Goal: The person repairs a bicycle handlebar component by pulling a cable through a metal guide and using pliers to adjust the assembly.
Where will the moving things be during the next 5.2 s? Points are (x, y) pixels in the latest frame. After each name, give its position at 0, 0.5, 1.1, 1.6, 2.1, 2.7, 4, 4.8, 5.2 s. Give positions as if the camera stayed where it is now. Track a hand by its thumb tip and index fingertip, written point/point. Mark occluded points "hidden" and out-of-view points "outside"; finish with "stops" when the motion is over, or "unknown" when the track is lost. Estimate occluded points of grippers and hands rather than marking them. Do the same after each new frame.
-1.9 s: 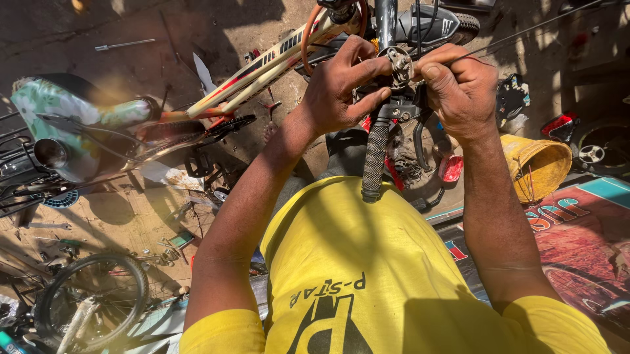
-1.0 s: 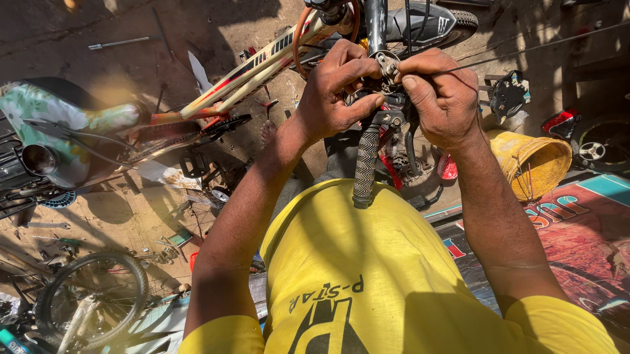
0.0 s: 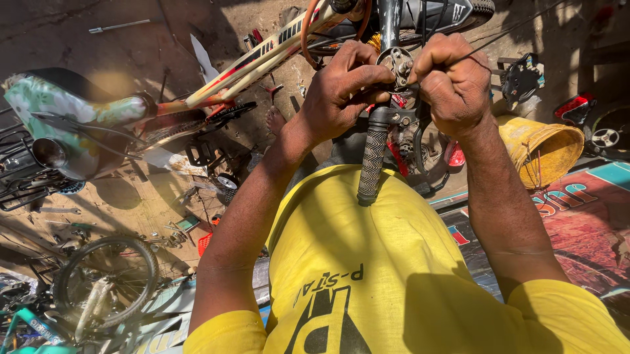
thin metal wire spoke: (502, 35) (522, 52) (517, 93) (518, 96) (473, 40) (487, 51) (478, 47) (511, 129) (531, 96)
left hand: (390, 100)/(391, 78) (389, 99)/(392, 79) (388, 98)/(392, 73) (390, 98)/(392, 73) (391, 96)/(392, 70) (389, 100)/(387, 78) (396, 107)/(392, 83) (393, 105)/(392, 83) (404, 105)/(401, 73)
right hand: (433, 74)/(422, 74) (441, 78)/(434, 74) (432, 84)/(433, 77) (420, 83)/(419, 77) (397, 80)/(390, 70) (409, 94)/(394, 81) (422, 87)/(410, 80) (426, 106)/(421, 102) (467, 91)/(465, 80)

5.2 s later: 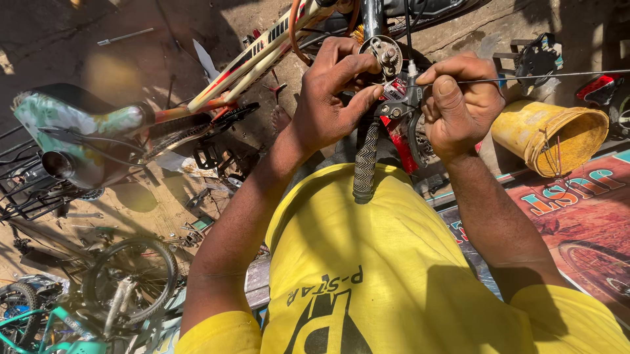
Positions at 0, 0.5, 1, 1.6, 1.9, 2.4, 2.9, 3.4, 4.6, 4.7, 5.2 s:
thin metal wire spoke: (512, 79) (497, 118) (493, 155) (481, 151) (475, 152) (480, 110) (475, 113) (476, 117) (448, 73) (454, 76) (462, 89)
bicycle handlebar with open bell: (381, 55) (362, 86) (361, 92) (360, 91) (359, 91) (361, 92) (360, 90) (360, 93) (356, 89) (356, 95) (357, 94)
left hand: (384, 98)/(377, 66) (357, 119)/(358, 88) (358, 121)/(344, 79) (359, 121)/(341, 76) (356, 121)/(346, 88) (347, 118)/(352, 95) (347, 114)/(341, 85) (344, 115)/(350, 94) (340, 105)/(346, 93) stops
right hand: (446, 79)/(444, 68) (393, 116)/(390, 108) (390, 120)/(392, 112) (381, 117)/(384, 113) (372, 120)/(376, 116) (380, 107)/(380, 103) (374, 105)/(378, 99) (369, 105)/(373, 101) (368, 104)/(364, 101) (370, 103)/(366, 100) (381, 117)/(364, 113)

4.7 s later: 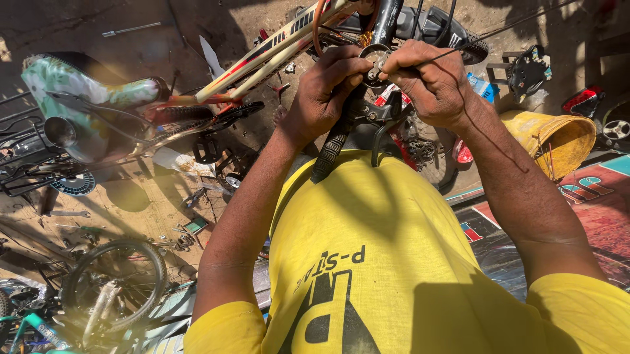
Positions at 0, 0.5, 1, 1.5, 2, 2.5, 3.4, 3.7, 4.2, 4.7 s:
thin metal wire spoke: (477, 39) (485, 53) (415, 35) (407, 31) (447, 28) (499, 39) (503, 75) (503, 70) (504, 82) (503, 75)
left hand: (360, 75)/(367, 60) (359, 78)/(367, 64) (357, 78)/(364, 61) (356, 73)/(365, 49) (360, 73)/(369, 51) stops
right hand: (390, 69)/(387, 65) (400, 86)/(384, 80) (375, 70)/(367, 66) (359, 62)/(356, 57) (397, 55)/(398, 54) (410, 56)/(412, 50) (403, 65)/(405, 63) stops

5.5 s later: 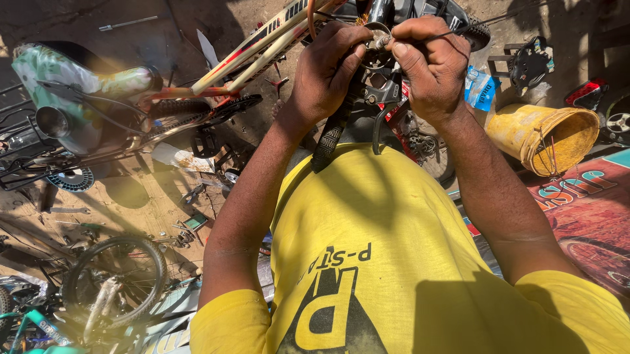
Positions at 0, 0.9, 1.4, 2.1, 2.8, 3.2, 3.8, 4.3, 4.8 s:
thin metal wire spoke: (477, 24) (439, 19) (433, 8) (484, 12) (428, 15) (421, 14) (491, 21) (505, 61) (503, 50)
left hand: (362, 49)/(368, 35) (363, 50)/(369, 33) (358, 57)/(344, 31) (353, 66)/(369, 45) (363, 59)/(356, 25) (362, 67)/(351, 21) (355, 66)/(348, 19) (359, 58)/(359, 24) (357, 42)/(356, 21)
right hand: (400, 42)/(396, 36) (400, 38)/(403, 28) (404, 37)/(397, 26) (392, 45)/(389, 31) (395, 36)/(387, 30) (396, 32)/(392, 26) (424, 35)/(422, 32) (396, 46)/(401, 39) (392, 46)/(394, 41)

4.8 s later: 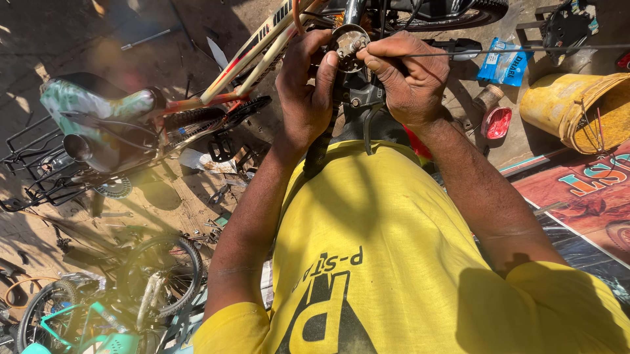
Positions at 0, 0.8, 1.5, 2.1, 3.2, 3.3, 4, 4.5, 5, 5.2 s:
thin metal wire spoke: (487, 51) (411, 30) (403, 20) (413, 7) (452, 21) (481, 30) (390, 14) (451, 31) (505, 68) (486, 98)
bicycle handlebar with open bell: (349, 45) (350, 49) (351, 49) (350, 48) (356, 55) (357, 49) (352, 50) (354, 53) (347, 59) (343, 56)
left hand: (332, 57)/(328, 36) (335, 57)/(335, 46) (341, 68)/(333, 43) (343, 88)/(344, 66) (335, 99)/(358, 66) (325, 97)/(358, 65) (317, 102)/(354, 69) (336, 102)/(349, 71) (335, 101)/(348, 70) (332, 102)/(343, 71)
right hand: (368, 58)/(369, 52) (373, 46)/(367, 39) (372, 46)/(367, 46) (373, 49)/(369, 48) (372, 62)/(373, 56) (365, 74)/(368, 65) (383, 24)/(375, 35) (397, 60)/(402, 56) (373, 76)/(384, 68) (362, 86)/(375, 81)

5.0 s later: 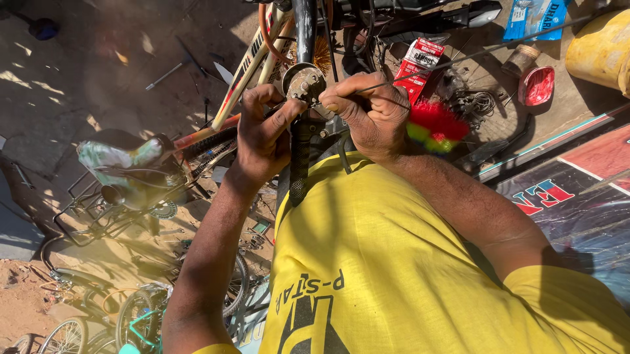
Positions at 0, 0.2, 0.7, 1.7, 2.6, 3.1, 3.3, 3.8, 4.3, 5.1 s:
thin metal wire spoke: (463, 58) (453, 91) (424, 133) (451, 103) (407, 134) (414, 132) (397, 133) (400, 134) (381, 148) (447, 49)
bicycle handlebar with open bell: (303, 83) (300, 79) (304, 75) (302, 72) (302, 71) (304, 71) (303, 70) (304, 71) (306, 69) (302, 76)
left hand: (307, 121)/(301, 97) (305, 122)/(299, 97) (300, 122)/(302, 94) (272, 114)/(276, 87) (315, 105)/(281, 82) (312, 99)/(281, 84) (316, 100)/(282, 85) (317, 100)/(283, 87) (317, 99)/(285, 92) (327, 117)/(272, 85)
right hand: (330, 95)/(338, 85) (325, 104)/(335, 98) (324, 106)/(339, 107) (327, 93)/(340, 92) (321, 100)/(336, 102) (325, 99)/(338, 101) (321, 103)/(337, 102) (326, 106)/(339, 106) (314, 107)/(328, 111) (387, 67)/(395, 68)

